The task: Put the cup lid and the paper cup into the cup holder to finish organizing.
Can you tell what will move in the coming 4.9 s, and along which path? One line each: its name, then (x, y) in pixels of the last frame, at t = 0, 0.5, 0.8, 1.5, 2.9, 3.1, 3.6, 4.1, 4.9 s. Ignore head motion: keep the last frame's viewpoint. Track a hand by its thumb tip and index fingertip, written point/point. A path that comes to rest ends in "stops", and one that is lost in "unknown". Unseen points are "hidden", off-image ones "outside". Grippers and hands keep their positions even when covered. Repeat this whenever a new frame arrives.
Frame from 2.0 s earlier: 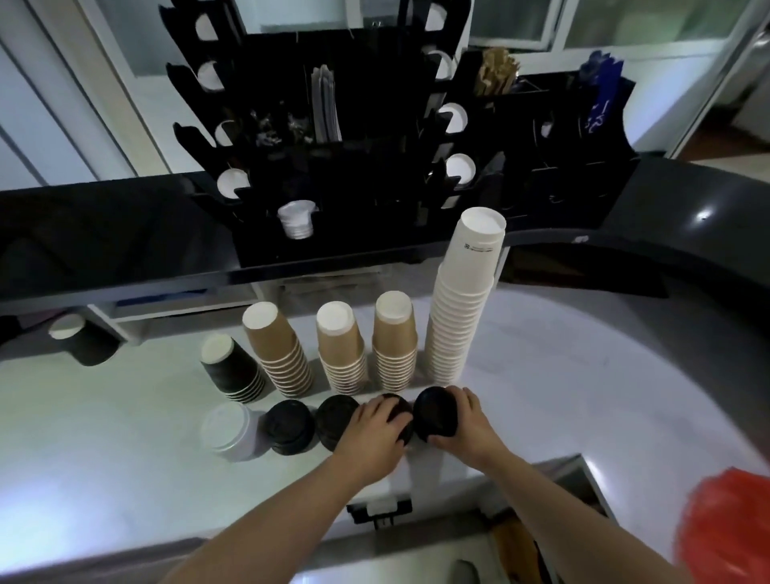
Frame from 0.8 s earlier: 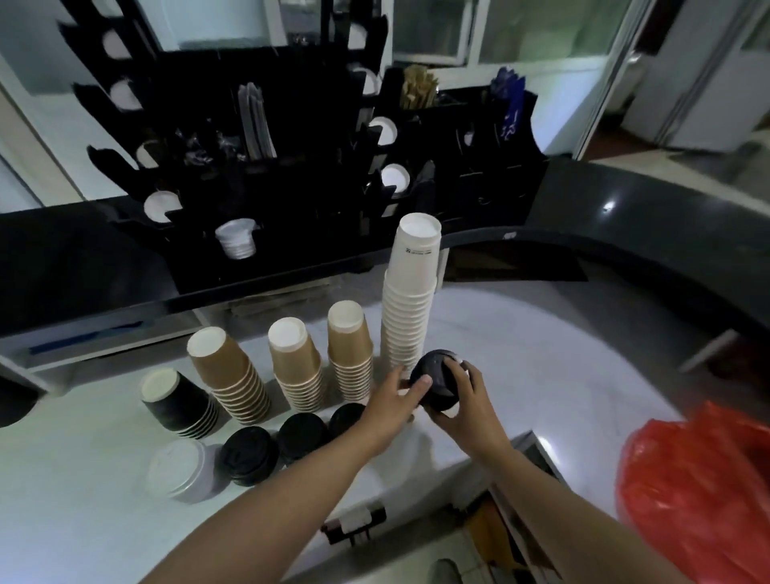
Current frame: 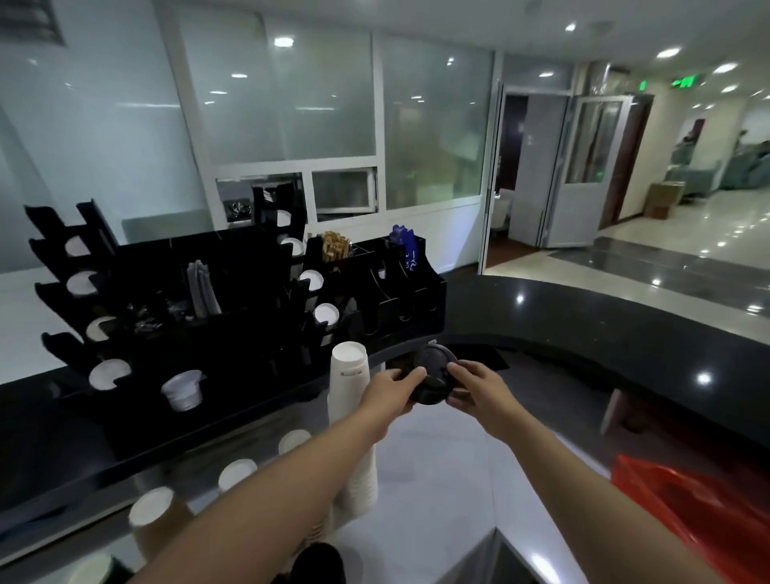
stack of black cup lids: (431, 372) (448, 289) (445, 263) (425, 267) (422, 276) (422, 279) (423, 283) hidden hidden
left hand: (422, 370)/(423, 379) (425, 322)/(417, 313) (421, 309)/(412, 287) (405, 322)/(393, 291) (405, 322)/(393, 292) (405, 321)/(393, 292) (405, 321)/(394, 291) (409, 320)/(395, 290) (411, 422)/(410, 418)
right hand: (448, 366)/(449, 367) (459, 285)/(462, 293) (452, 256)/(454, 265) (422, 259)/(432, 266) (428, 265)/(442, 274) (428, 270)/(440, 277) (429, 284)/(421, 278) (435, 290)/(420, 275) (416, 398)/(409, 390)

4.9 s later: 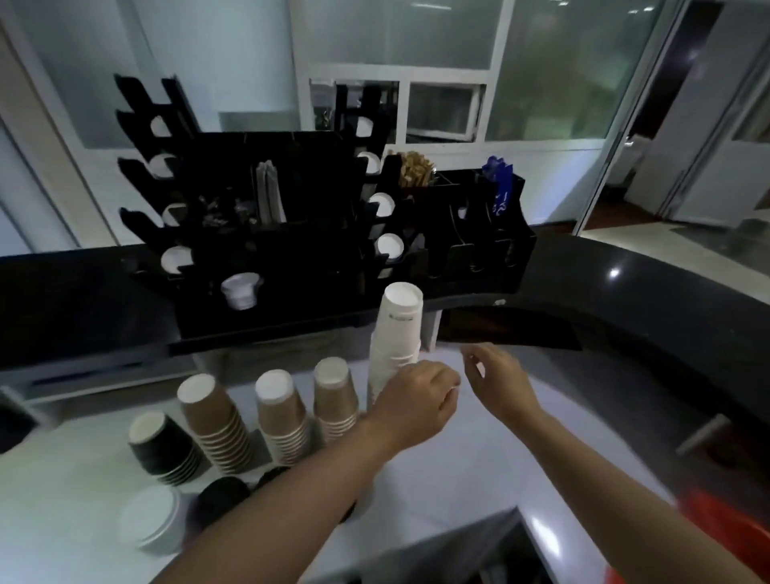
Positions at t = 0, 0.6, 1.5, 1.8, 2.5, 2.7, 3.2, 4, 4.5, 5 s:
stack of black cup lids: hidden (327, 492) (428, 432) (494, 336) (488, 207) (477, 215) (468, 240) hidden hidden hidden
stack of black cup lids: (274, 480) (274, 480) (274, 480) (274, 480) (274, 480) (274, 480) (274, 480) (274, 480) (274, 480) (275, 499)
left hand: (454, 389)/(454, 383) (277, 531)/(283, 514) (371, 460)/(375, 446) (453, 370)/(458, 361) (469, 269)/(461, 237) (461, 275)/(453, 242) (459, 281)/(454, 243) (432, 215)/(417, 223) (228, 393)/(215, 414) (223, 541)/(230, 506)
right hand: (467, 361)/(460, 351) (320, 527)/(320, 475) (419, 466)/(425, 419) (475, 370)/(491, 325) (484, 231)/(489, 193) (477, 240)/(470, 203) (470, 263)/(467, 228) (447, 203)/(444, 185) (281, 378)/(284, 378) (268, 539)/(271, 475)

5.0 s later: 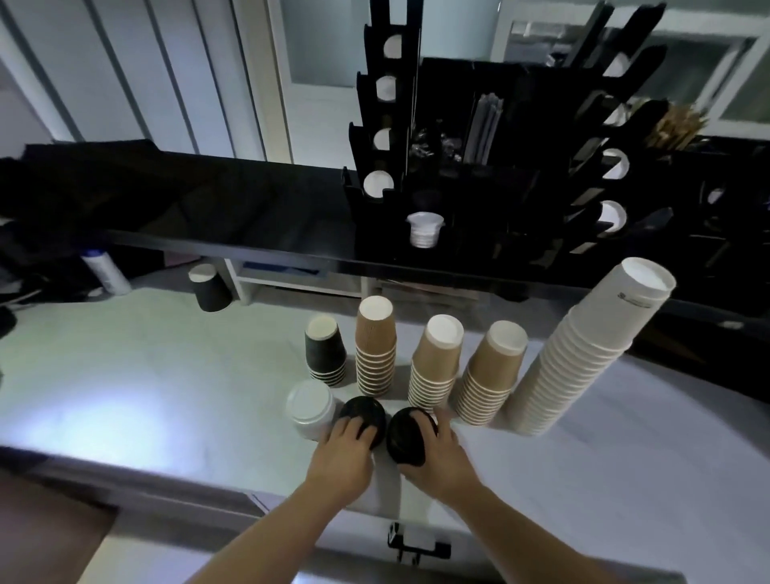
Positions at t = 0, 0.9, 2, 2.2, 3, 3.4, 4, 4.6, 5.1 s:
stack of black cup lids: (410, 436) (481, 328) (703, 193) (671, 209) (669, 222) hidden hidden hidden hidden
stack of black cup lids: (362, 420) (362, 420) (362, 420) (362, 420) (362, 420) (362, 420) (362, 420) (360, 419) (378, 391)
left hand: (364, 451)/(372, 424) (427, 342)/(435, 314) (654, 211)/(679, 195) (642, 215)/(672, 196) (642, 205)/(664, 195) (578, 195)/(569, 197) (322, 344)/(319, 355) (304, 424)/(310, 422) (329, 371)/(336, 367)
right hand: (400, 469)/(411, 412) (455, 364)/(492, 302) (677, 227)/(698, 170) (656, 240)/(664, 188) (674, 220)/(664, 199) (634, 159)/(634, 174) (355, 402)/(362, 382) (344, 442)/(362, 402) (360, 422)/(376, 378)

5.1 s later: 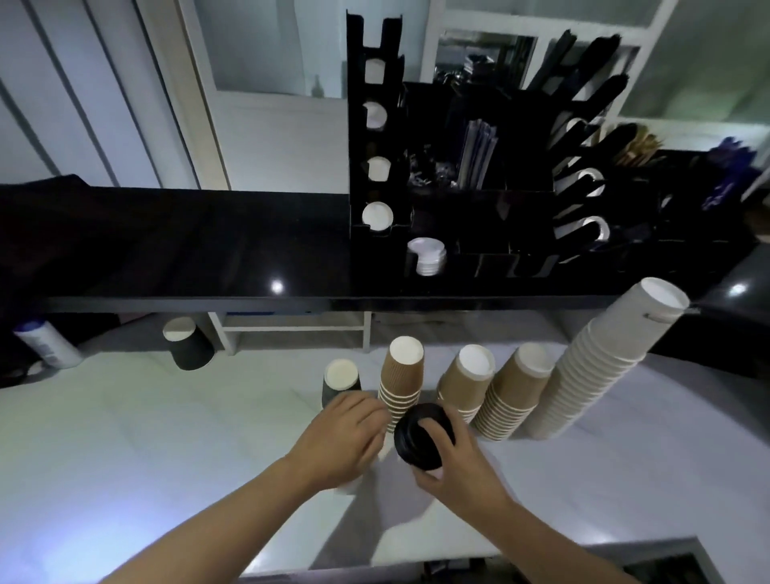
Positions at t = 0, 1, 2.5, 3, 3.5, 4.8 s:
stack of black cup lids: (423, 436) (525, 219) hidden hidden hidden hidden
stack of white cup lids: (353, 479) (353, 479) (353, 479) (353, 479) (342, 460) (451, 197)
left hand: (382, 430)/(386, 423) (482, 245)/(481, 239) (430, 266)/(436, 259) (280, 407)/(287, 400) (307, 497)/(314, 469) (395, 241)/(399, 223)
right hand: (413, 472)/(420, 422) (533, 242)/(526, 200) (441, 241)/(448, 244) (332, 451)/(328, 420) (342, 501)/(336, 449) (436, 229)/(455, 176)

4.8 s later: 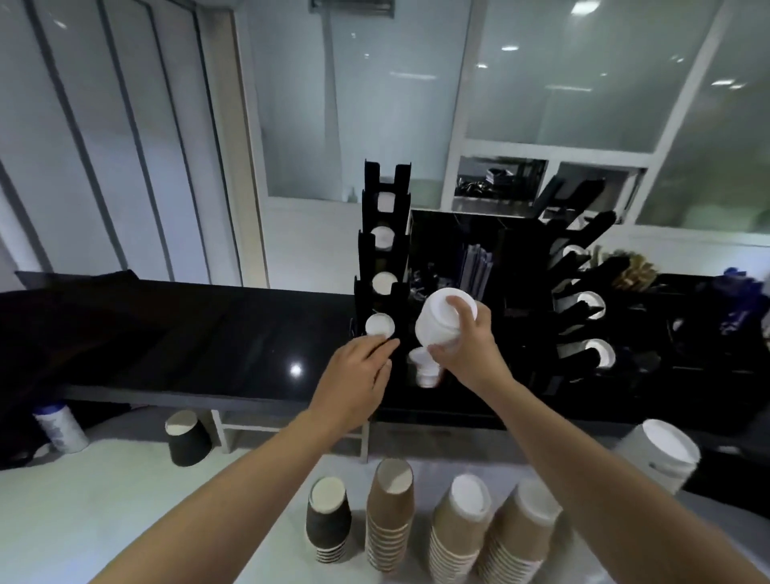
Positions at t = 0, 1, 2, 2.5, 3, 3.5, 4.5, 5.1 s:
stack of white cup lids: (444, 319) (430, 343) stops
tall stack of white paper cups: (590, 542) (590, 542) (590, 528) (633, 520) (653, 542) (660, 531) (663, 530) (671, 537)
short stack of white paper cups with logo: (656, 458) (656, 458) (660, 461) (760, 417) (769, 426) outside outside outside
left hand: (386, 361)/(393, 341) (399, 364)/(405, 350) (598, 493)/(614, 462) (752, 517)/(689, 462) outside/(713, 469) outside/(722, 464) outside/(727, 457) outside/(751, 472)
right hand: (430, 349)/(448, 300) (440, 341)/(449, 304) (617, 508)/(641, 454) (735, 447)/(718, 428) (730, 472)/(727, 442) (727, 454)/(737, 434) (747, 467)/(736, 451) outside/(753, 444)

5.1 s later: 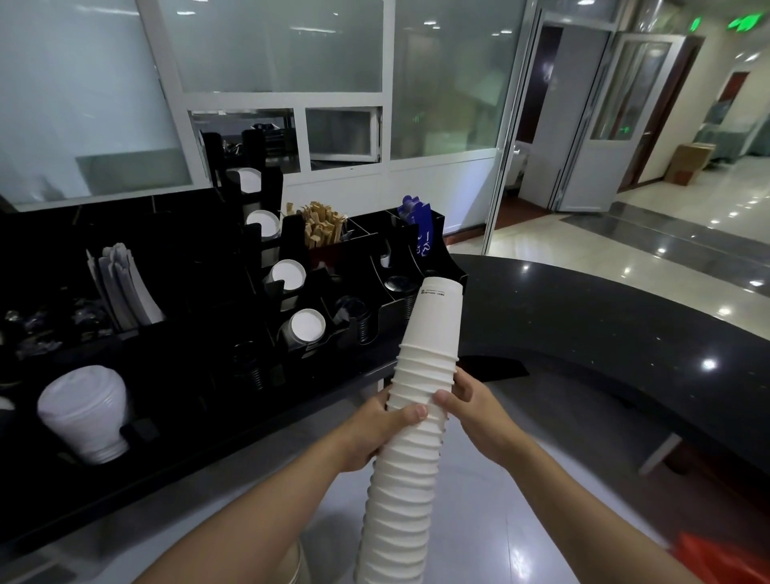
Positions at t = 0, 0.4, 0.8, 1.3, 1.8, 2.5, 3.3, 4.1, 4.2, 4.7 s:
tall stack of white paper cups: (408, 464) (408, 471) (406, 452) (410, 442) (407, 443) (381, 469) (382, 459) (383, 475) stops
short stack of white paper cups with logo: (431, 329) (430, 331) (446, 332) (444, 330) (433, 343) (409, 388) (401, 344) (373, 289) (357, 275) (327, 263)
left hand: (429, 411)/(426, 392) (432, 412)/(429, 397) (447, 417)/(425, 384) (448, 416)/(417, 375) (447, 419)/(416, 376) (424, 448)/(397, 405) (412, 446)/(377, 410) (386, 363)/(324, 314) (375, 342)/(321, 294) (326, 327)/(264, 269)
right hand: (427, 389)/(423, 365) (433, 386)/(425, 369) (420, 379)/(419, 357) (414, 378)/(432, 346) (404, 400)/(428, 352) (388, 430)/(395, 387) (383, 390)/(388, 346) (358, 337)/(353, 294) (344, 325)/(337, 283) (352, 212)/(349, 195)

